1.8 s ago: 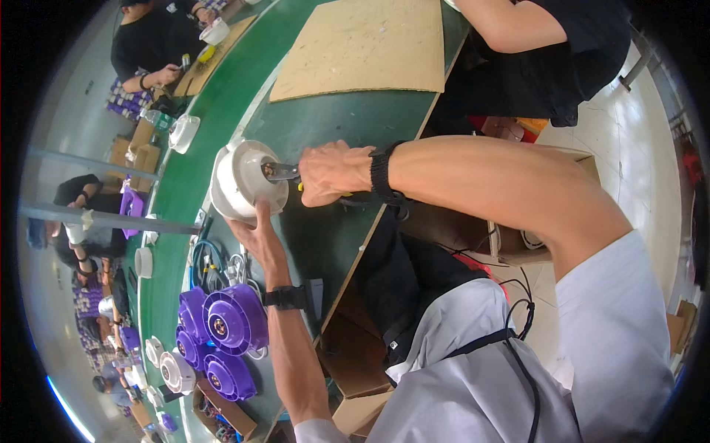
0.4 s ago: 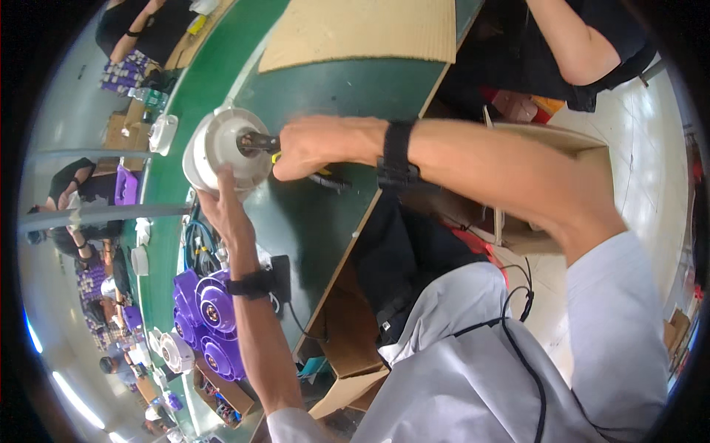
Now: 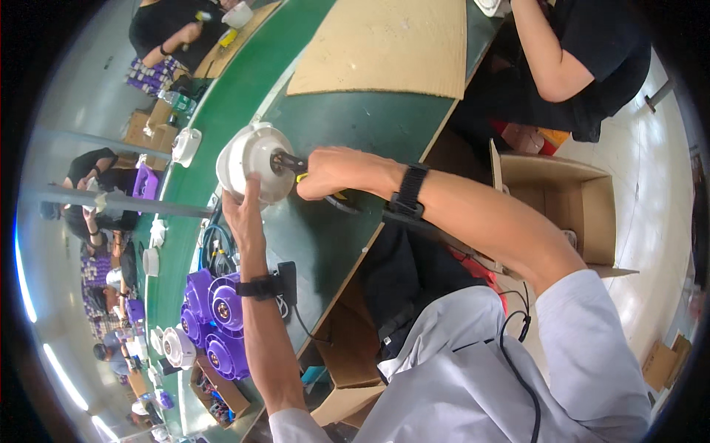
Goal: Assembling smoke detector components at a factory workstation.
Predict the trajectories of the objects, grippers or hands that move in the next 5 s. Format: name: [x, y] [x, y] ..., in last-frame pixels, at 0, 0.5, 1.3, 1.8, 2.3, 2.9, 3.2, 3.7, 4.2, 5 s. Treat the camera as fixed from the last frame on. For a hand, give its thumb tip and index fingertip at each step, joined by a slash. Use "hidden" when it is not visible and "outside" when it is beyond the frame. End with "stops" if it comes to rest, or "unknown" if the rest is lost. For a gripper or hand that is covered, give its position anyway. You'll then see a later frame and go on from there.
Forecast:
white round plastic housing: [255, 164] [257, 176] [255, 179] [259, 180] [263, 185] [269, 192] [266, 189] [228, 187] [244, 185] [254, 164]
black and yellow pliers: [304, 168] [352, 142] [328, 178] [323, 180] [318, 182] [325, 198] [322, 196] [291, 197] [308, 196] [319, 182]
small metal connector with wires: [278, 162] [271, 170] [279, 173] [287, 178] [292, 185] [298, 194] [298, 189] hidden hidden hidden
left hand: [252, 176]/[241, 170] [243, 185]/[238, 174] [259, 194]/[242, 187] [269, 198]/[243, 196] [279, 204]/[251, 197] [283, 212]/[256, 206] [276, 208]/[250, 201] [238, 218]/[206, 198] [260, 215]/[227, 198] [269, 204]/[235, 180]
right hand: [317, 190]/[328, 187] [336, 166]/[350, 140] [336, 199]/[333, 166] [325, 204]/[338, 180] [331, 193]/[339, 185] [340, 213]/[347, 204] [339, 212]/[345, 204] [303, 213]/[307, 194] [305, 209]/[320, 186] [335, 205]/[336, 192]

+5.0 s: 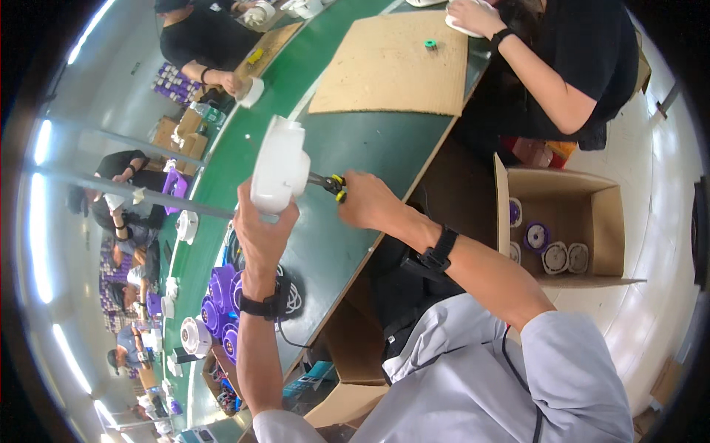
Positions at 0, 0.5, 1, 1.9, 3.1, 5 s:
white round plastic housing: [280, 164] [270, 150] [271, 148] [264, 155] [265, 186] [296, 171]
black and yellow pliers: [335, 185] [319, 177] [320, 178] [311, 181] [317, 193] [356, 180]
small metal connector with wires: hidden hidden [300, 161] [291, 168] [294, 191] hidden
left hand: [290, 198]/[264, 176] [281, 180]/[249, 156] [280, 176]/[249, 154] [273, 167]/[248, 151] [280, 204]/[253, 195] [312, 200]/[277, 190]
right hand: [348, 205]/[350, 195] [337, 201]/[341, 184] [334, 204]/[341, 185] [326, 207]/[335, 190] [335, 208]/[340, 192] [363, 191]/[375, 179]

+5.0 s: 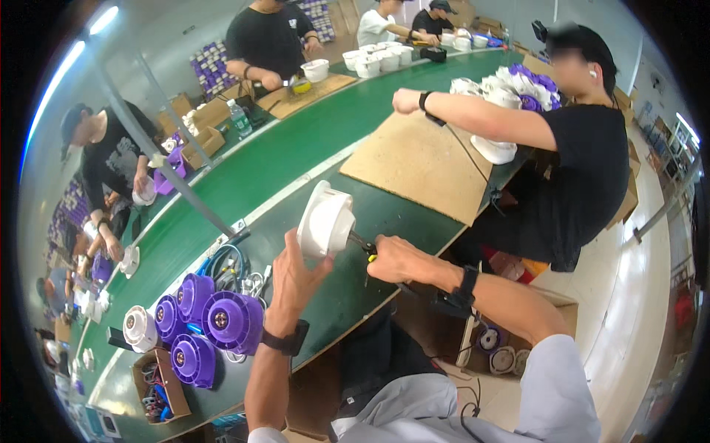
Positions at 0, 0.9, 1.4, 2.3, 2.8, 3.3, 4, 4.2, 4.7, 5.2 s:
white round plastic housing: [327, 221] [324, 236] [314, 244] [314, 246] [311, 244] [311, 243] [330, 227] [330, 234] [330, 239] [332, 229]
black and yellow pliers: [369, 249] [376, 235] [399, 204] [378, 233] [368, 238] [367, 241] [387, 231] [378, 250] [370, 248] [374, 245]
small metal connector with wires: hidden hidden [322, 233] [327, 240] [331, 240] [333, 239] [353, 225] [352, 229] [350, 239] hidden
left hand: [331, 253]/[303, 230] [330, 247]/[310, 233] [294, 244]/[304, 241] [299, 249]/[303, 242] [308, 251]/[302, 243] [317, 254]/[301, 245] [333, 245]/[304, 228] [338, 252]/[316, 239] [328, 223]/[317, 225] [331, 222]/[311, 205]
right hand: [375, 261]/[385, 254] [379, 251]/[383, 248] [391, 218]/[391, 209] [377, 254]/[370, 222] [373, 259]/[368, 222] [376, 258]/[372, 225] [386, 251]/[392, 229] [376, 262]/[386, 258] [380, 263]/[382, 231] [380, 262]/[389, 242]

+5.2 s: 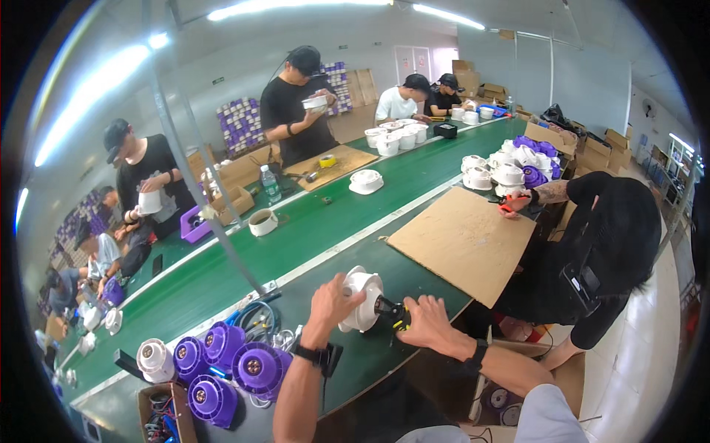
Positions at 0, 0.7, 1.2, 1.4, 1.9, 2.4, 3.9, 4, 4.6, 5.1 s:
white round plastic housing: [362, 299] [365, 299] [366, 304] [352, 302] [348, 311] [347, 310] [341, 311] [340, 311] [343, 315] [360, 303]
black and yellow pliers: [398, 315] [410, 306] [412, 315] [409, 319] [386, 329] [384, 330] [387, 325] [390, 325] [391, 327] [406, 319]
small metal connector with wires: hidden hidden hidden hidden [363, 318] [363, 317] [361, 314] [361, 314] [364, 319] [381, 307]
left hand: [363, 293]/[344, 277] [371, 279]/[354, 274] [356, 275]/[352, 290] [337, 279]/[339, 296] [325, 284]/[334, 302] [317, 291]/[328, 312] [311, 303]/[328, 316] [312, 303]/[329, 315] [315, 301]/[331, 310] [355, 316]/[341, 308]
right hand: [403, 329]/[411, 312] [415, 320]/[416, 302] [419, 329]/[416, 301] [399, 331]/[396, 319] [388, 345]/[395, 316] [384, 345]/[392, 319] [394, 345]/[397, 311] [395, 344]/[397, 311] [399, 347]/[400, 321] [408, 338]/[414, 323]

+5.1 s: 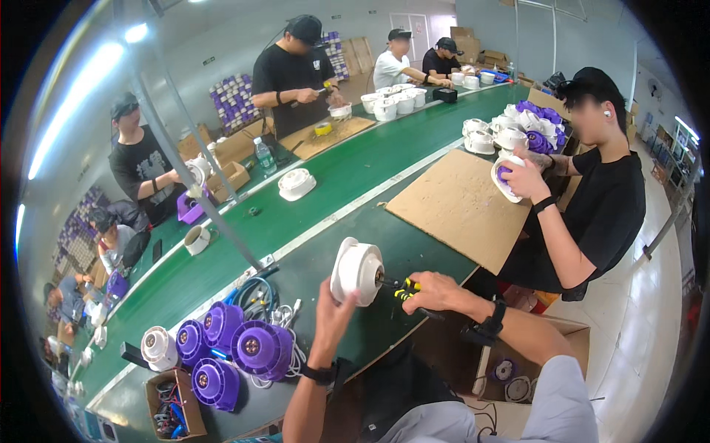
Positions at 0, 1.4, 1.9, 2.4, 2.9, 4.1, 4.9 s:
left hand: [352, 287]/[338, 279] [371, 287]/[345, 270] [373, 293]/[345, 270] [371, 292]/[343, 274] [368, 289]/[342, 276] [370, 275]/[346, 268] [361, 290]/[340, 280]
right hand: [409, 309]/[415, 292] [411, 316]/[412, 319] [414, 314]/[416, 310] [414, 312]/[417, 302] [413, 313]/[419, 291] stops

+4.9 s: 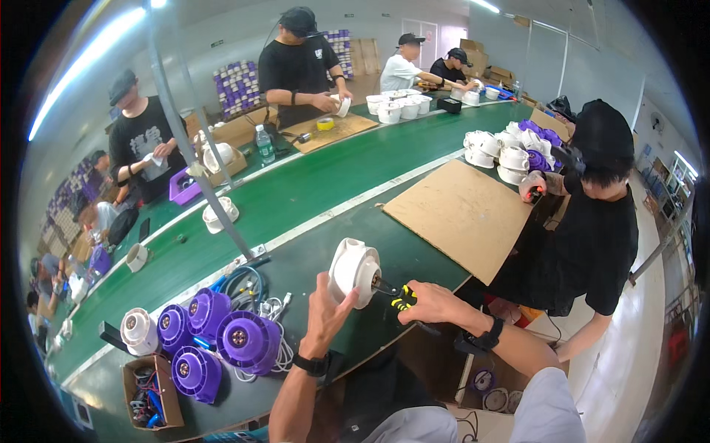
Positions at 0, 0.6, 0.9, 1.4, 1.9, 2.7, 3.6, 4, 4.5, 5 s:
white round plastic housing: [355, 272] [348, 282] [354, 283] [359, 282] [352, 276] [354, 285] [355, 281] [360, 283] [374, 284] [334, 268]
black and yellow pliers: [403, 297] [397, 295] [403, 312] [406, 307] [407, 300] [399, 298] [394, 299] [402, 307] [412, 314] [456, 335]
small metal connector with wires: [376, 280] [368, 287] [373, 288] [381, 291] [369, 279] [373, 293] [370, 288] [377, 290] [389, 299] [425, 299]
left hand: [358, 288]/[336, 277] [351, 261]/[329, 259] [366, 292]/[340, 269] [358, 289]/[343, 272] [348, 272]/[332, 259] [355, 285]/[337, 267] [349, 274]/[328, 264] [359, 275]/[338, 261] [373, 282]/[357, 264] [329, 260]/[310, 252]
right hand: [405, 320]/[412, 294] [407, 313]/[411, 284] [403, 328]/[408, 319] [407, 326]/[415, 301] [408, 321]/[412, 293] [411, 321]/[411, 288] [403, 319]/[411, 291] [407, 326]/[415, 309] [414, 331]/[429, 308] [452, 358]/[445, 343]

